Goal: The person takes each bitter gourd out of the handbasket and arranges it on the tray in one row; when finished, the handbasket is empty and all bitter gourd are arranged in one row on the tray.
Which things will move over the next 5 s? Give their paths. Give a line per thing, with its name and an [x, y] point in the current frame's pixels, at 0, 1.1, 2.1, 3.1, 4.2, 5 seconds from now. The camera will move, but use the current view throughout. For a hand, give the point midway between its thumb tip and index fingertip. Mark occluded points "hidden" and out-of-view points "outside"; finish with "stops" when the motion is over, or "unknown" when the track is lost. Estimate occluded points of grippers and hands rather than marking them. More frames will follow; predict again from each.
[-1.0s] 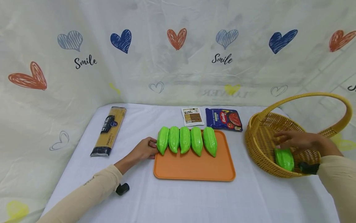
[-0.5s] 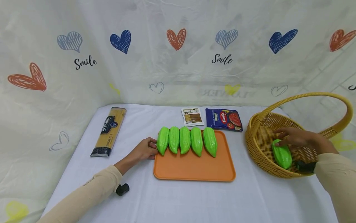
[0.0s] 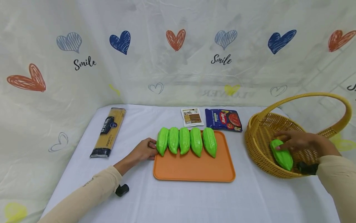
green bitter gourd: [282, 155] [283, 145] [278, 145] [254, 148] [238, 146] [229, 145]
right hand: [281, 144] [286, 134] [283, 131] [256, 135] [241, 135] [231, 134]

